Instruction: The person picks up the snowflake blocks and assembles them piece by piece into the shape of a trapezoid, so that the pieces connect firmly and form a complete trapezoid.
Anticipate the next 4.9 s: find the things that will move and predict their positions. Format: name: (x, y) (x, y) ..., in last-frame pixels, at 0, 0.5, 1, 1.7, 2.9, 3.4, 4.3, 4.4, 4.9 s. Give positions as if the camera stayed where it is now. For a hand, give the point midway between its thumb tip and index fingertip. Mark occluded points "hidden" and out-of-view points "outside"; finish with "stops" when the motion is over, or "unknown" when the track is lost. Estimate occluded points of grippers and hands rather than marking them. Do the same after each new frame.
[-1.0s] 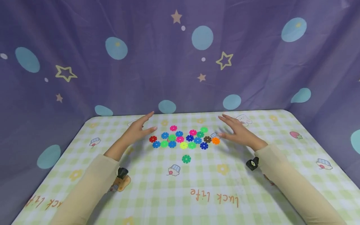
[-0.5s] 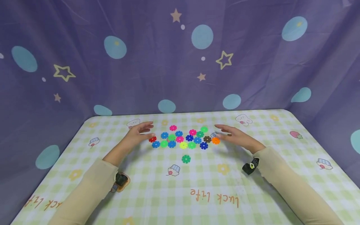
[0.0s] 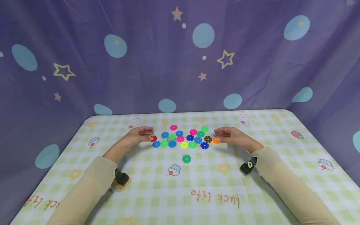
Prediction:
red snowflake block: (154, 138) (154, 138) (153, 138) (151, 138) (148, 138) (165, 132) (192, 134) stops
orange snowflake block: (217, 141) (217, 141) (217, 140) (219, 141) (218, 136) (211, 131) (204, 133) stops
left hand: (149, 134) (148, 136) (150, 137) (149, 138) (147, 139) (164, 132) (192, 134) stops
right hand: (212, 136) (213, 139) (213, 140) (213, 141) (215, 137) (208, 131) (201, 134) stops

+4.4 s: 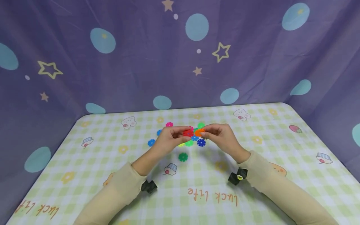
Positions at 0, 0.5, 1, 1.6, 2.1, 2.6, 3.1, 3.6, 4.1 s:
blue snowflake block: (151, 143) (151, 143) (151, 143) (151, 143) (151, 143) (151, 143) (151, 142) (148, 142) (153, 133)
left hand: (188, 133) (188, 134) (189, 134) (191, 137) (165, 134) (149, 141) (148, 142) (147, 141) (150, 133)

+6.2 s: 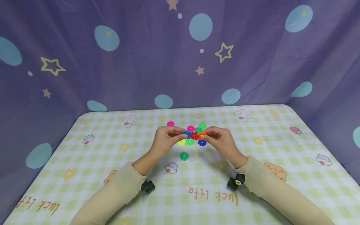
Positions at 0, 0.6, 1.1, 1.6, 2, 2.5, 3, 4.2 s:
red snowflake block: (195, 136) (201, 136) (208, 136) stops
orange snowflake block: (202, 133) (208, 136) (215, 137) stops
blue snowflake block: (188, 133) (192, 136) (198, 137) stops
light green snowflake block: (161, 141) (161, 141) (161, 141) (161, 141) (161, 141) (164, 137) (184, 137) (189, 137)
left hand: (183, 134) (188, 136) (168, 133) (157, 139) (158, 140) (160, 137) (179, 136) (185, 137)

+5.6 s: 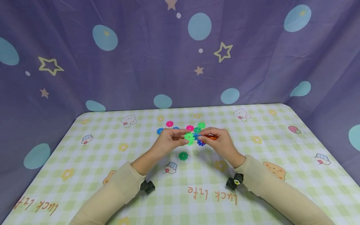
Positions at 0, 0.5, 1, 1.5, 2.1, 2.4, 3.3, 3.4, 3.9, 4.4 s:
blue snowflake block: (160, 131) (160, 131) (160, 131) (160, 131) (160, 131) (160, 133) (157, 130) (159, 129) (177, 134) (181, 135)
left hand: (186, 136) (187, 138) (170, 135) (154, 134) (156, 131) (156, 132) (154, 132) (156, 129) (173, 134) (176, 136)

